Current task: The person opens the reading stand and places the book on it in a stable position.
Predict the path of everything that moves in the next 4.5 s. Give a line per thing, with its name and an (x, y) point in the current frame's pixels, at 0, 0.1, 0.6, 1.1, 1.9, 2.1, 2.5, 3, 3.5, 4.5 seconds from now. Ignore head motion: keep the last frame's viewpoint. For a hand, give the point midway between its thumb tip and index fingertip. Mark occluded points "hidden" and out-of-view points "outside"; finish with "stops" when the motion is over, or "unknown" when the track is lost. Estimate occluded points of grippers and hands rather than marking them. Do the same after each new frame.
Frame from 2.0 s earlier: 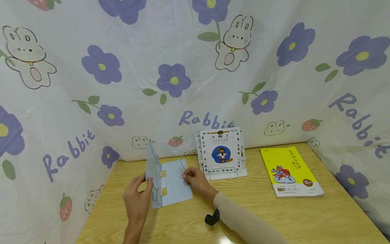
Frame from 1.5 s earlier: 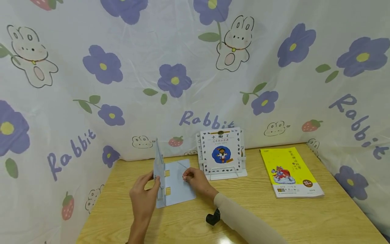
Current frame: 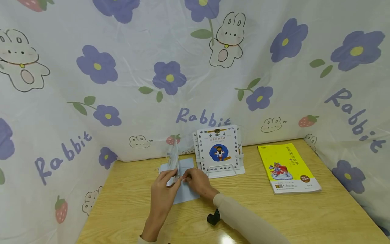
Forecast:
light blue folding reading stand: (175, 169) (176, 169) (176, 170) (176, 176) (174, 174) (174, 174) (174, 173) (173, 173) (169, 173) (167, 167)
left hand: (175, 173) (175, 173) (175, 174) (163, 165) (160, 147) (162, 145) (168, 144) (166, 145) (157, 146) (145, 150)
right hand: (179, 177) (179, 177) (180, 177) (189, 170) (174, 193) (171, 193) (168, 190) (169, 189) (170, 185) (180, 167)

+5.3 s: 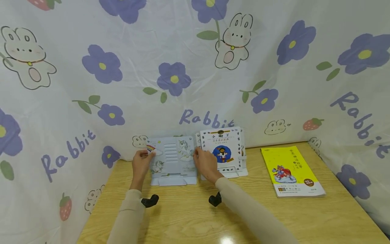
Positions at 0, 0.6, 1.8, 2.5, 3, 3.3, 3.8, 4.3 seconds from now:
left hand: (147, 152) (148, 151) (146, 152) (170, 153) (206, 162) (228, 173) (250, 184) (256, 182)
right hand: (189, 154) (190, 153) (196, 155) (234, 154) (261, 159) (280, 163) (301, 171) (302, 178)

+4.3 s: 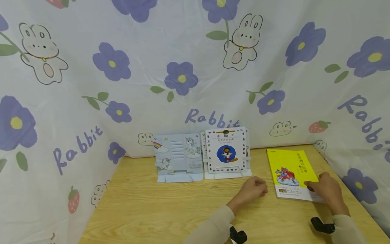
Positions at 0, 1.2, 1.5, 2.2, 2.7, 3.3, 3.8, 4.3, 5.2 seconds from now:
yellow book: (294, 174) (291, 177) (287, 178) (288, 171) (283, 164) (272, 156) (261, 151) (243, 145) (215, 135)
left hand: (260, 182) (263, 178) (269, 182) (263, 180) (257, 174) (244, 166) (232, 162) (218, 157) (193, 150)
right hand: (306, 180) (294, 186) (292, 185) (293, 179) (289, 173) (281, 166) (268, 163) (253, 155) (228, 143)

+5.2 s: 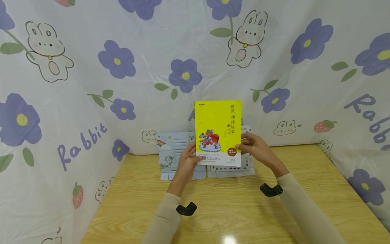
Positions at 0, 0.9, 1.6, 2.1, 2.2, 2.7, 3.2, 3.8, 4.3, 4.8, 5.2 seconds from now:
yellow book: (219, 134) (193, 129) (179, 129) (175, 133) (176, 134) (176, 137) (176, 136) (176, 138) (174, 136) (175, 136) (176, 140)
left hand: (196, 148) (172, 139) (157, 136) (155, 140) (155, 141) (156, 144) (156, 144) (156, 144) (154, 143) (156, 143) (157, 146)
right hand: (231, 141) (205, 134) (193, 132) (188, 136) (188, 137) (189, 138) (189, 139) (190, 143) (189, 140) (190, 141) (190, 146)

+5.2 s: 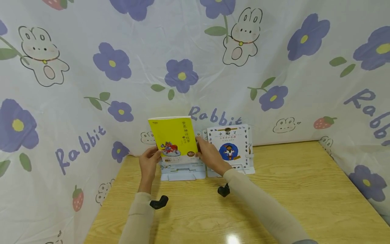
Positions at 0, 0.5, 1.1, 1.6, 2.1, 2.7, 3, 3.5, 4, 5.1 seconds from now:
yellow book: (175, 141) (179, 144) (178, 149) stops
right hand: (189, 146) (190, 144) (188, 146) (188, 147) (190, 147) (192, 148) (193, 151) (189, 173) stops

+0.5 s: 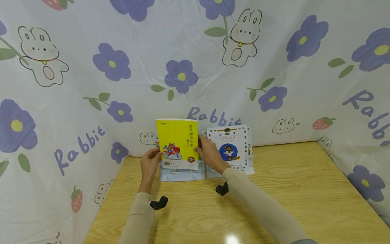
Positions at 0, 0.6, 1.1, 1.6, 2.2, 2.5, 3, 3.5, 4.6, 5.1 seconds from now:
right hand: (189, 144) (188, 146) (187, 148) (189, 147) (191, 148) (192, 152) (189, 173) (188, 176) (189, 175) (191, 174)

